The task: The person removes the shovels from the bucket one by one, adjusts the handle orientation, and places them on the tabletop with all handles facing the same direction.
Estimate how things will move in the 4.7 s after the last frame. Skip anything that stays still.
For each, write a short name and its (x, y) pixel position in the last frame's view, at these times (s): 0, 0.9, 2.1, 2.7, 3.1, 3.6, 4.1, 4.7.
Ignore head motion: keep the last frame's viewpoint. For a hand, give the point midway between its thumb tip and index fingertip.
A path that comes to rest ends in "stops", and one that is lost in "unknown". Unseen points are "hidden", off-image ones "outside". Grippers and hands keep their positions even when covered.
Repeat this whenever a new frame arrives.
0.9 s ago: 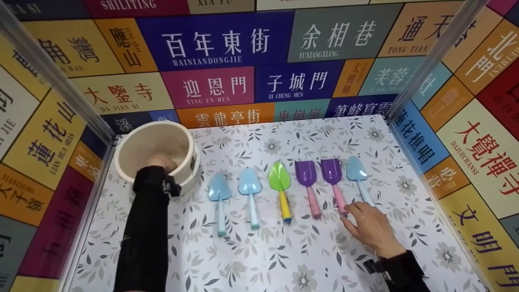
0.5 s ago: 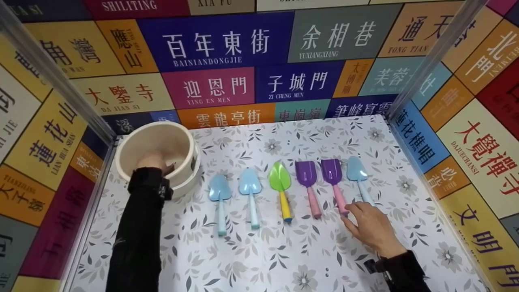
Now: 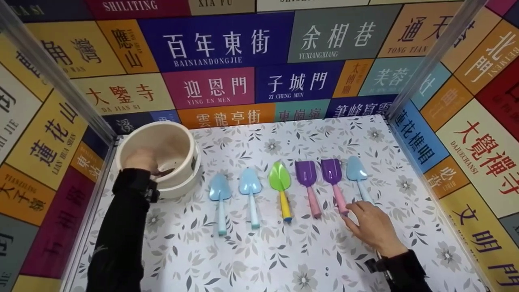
purple shovel with pink handle: hidden (148, 152) (171, 183) (233, 185) (264, 193) (270, 196) (270, 195) (266, 192)
right hand: (349, 210) (351, 209) (354, 203) (329, 176) (305, 170) (292, 176) stops

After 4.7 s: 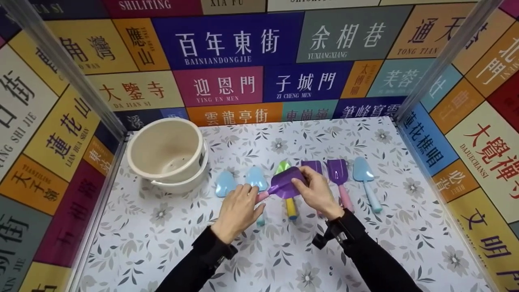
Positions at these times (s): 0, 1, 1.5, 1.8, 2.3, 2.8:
purple shovel with pink handle: (272, 190) (268, 195) (240, 194) (222, 198) (194, 215) (193, 219)
left hand: (266, 194) (262, 200) (237, 205) (220, 212) (199, 227) (201, 227)
right hand: (298, 174) (295, 177) (322, 189) (338, 192) (351, 195) (353, 197)

